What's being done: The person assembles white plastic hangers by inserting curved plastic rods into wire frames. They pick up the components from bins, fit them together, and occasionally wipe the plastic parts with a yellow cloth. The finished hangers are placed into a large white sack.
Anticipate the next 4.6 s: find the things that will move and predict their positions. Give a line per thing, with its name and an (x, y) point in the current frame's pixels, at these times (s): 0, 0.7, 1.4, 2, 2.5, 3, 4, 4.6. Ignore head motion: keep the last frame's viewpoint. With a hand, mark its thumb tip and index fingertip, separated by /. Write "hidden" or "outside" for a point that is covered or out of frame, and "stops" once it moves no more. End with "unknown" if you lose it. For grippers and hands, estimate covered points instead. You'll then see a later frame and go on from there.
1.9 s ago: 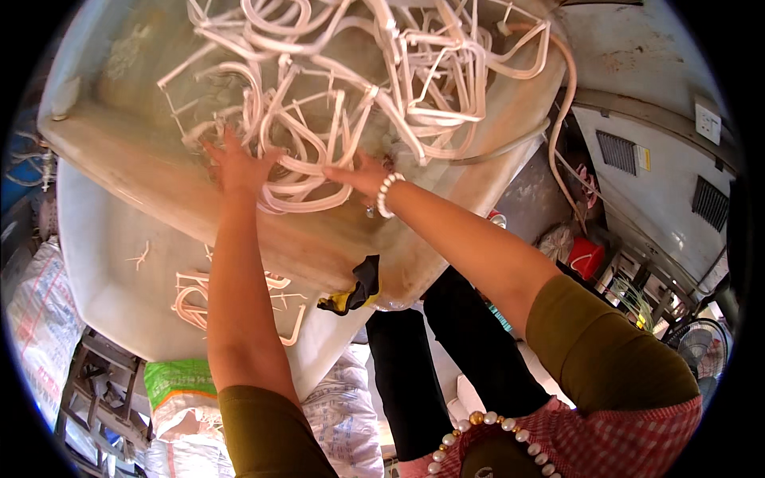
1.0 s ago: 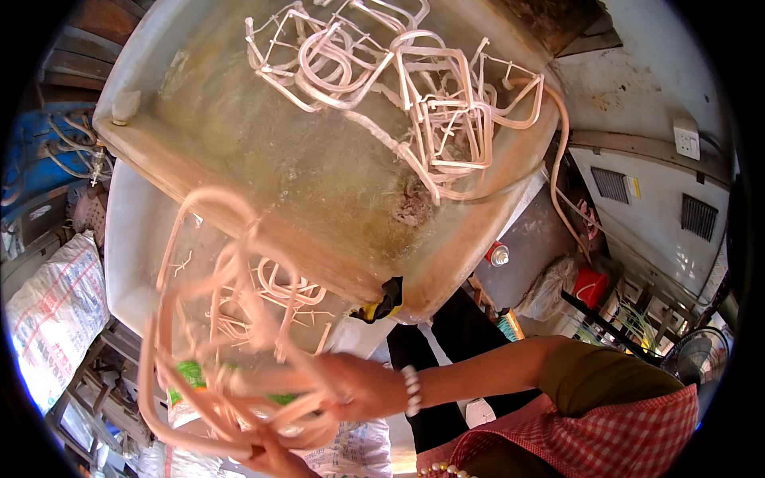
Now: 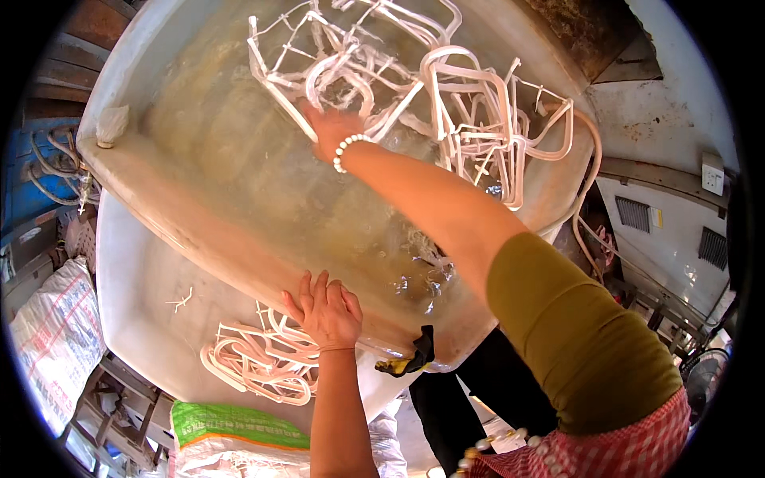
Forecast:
bunch of pale plastic handles: (332, 76) (226, 301) (252, 350) (252, 350) (252, 350) hidden hidden hidden
pale plastic handles on a sprue: (400, 24) (400, 24) (400, 24) (261, 156) (141, 312) (260, 365) hidden hidden
tangle of pale plastic handles: (480, 125) (480, 125) (480, 125) (480, 125) (480, 125) (480, 125) (480, 125) (427, 154)
right hand: (318, 145)/(305, 104) (270, 439)/(221, 434) (230, 298)/(212, 235) (260, 140)/(262, 122) (185, 406)/(171, 394) (308, 112)/(304, 77) (335, 283)/(330, 243) (418, 214)/(402, 181)

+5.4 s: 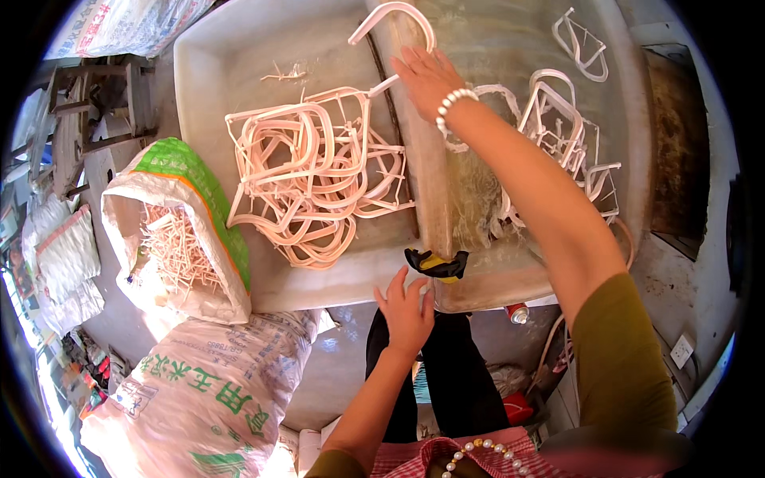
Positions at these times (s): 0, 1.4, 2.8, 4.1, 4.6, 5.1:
U-shaped pale plastic handle: (394, 18) (272, 334) hidden hidden hidden hidden
left hand: (427, 295)/(423, 281) (82, 430)/(70, 368) unknown

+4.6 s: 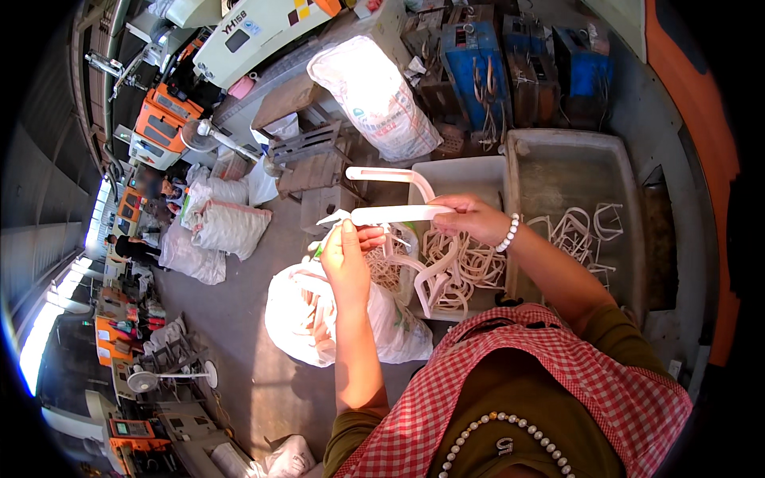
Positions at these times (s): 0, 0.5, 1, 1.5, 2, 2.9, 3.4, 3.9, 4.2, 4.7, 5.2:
U-shaped pale plastic handle: (404, 212) (418, 193) (505, 148) (440, 199) (437, 212) (470, 233) (482, 204) (454, 206) (450, 219) (452, 226) (453, 231)
pale plastic handle with sprue: (412, 263) (421, 237) (399, 226) (401, 213) (410, 216) (407, 219) (408, 219) (416, 212) (406, 209) (407, 215) (404, 219)
left hand: (346, 221)/(368, 225) (401, 206)/(390, 197) (388, 203)/(385, 212) (416, 209)/(412, 209) (423, 213)/(422, 211) (420, 218)/(412, 215) (419, 217)/(413, 214) (426, 210)/(422, 209) (409, 205)/(415, 207) (421, 218)/(419, 212) (418, 223)/(416, 218)
right hand: (436, 219)/(421, 211) (459, 200)/(439, 186) (497, 175)/(495, 163) (456, 225)/(449, 214) (448, 242)/(441, 228) (473, 252)/(459, 240) (473, 250)/(452, 227) (473, 243)/(464, 215) (472, 253)/(461, 228) (474, 256)/(463, 232) (474, 259)/(465, 234)

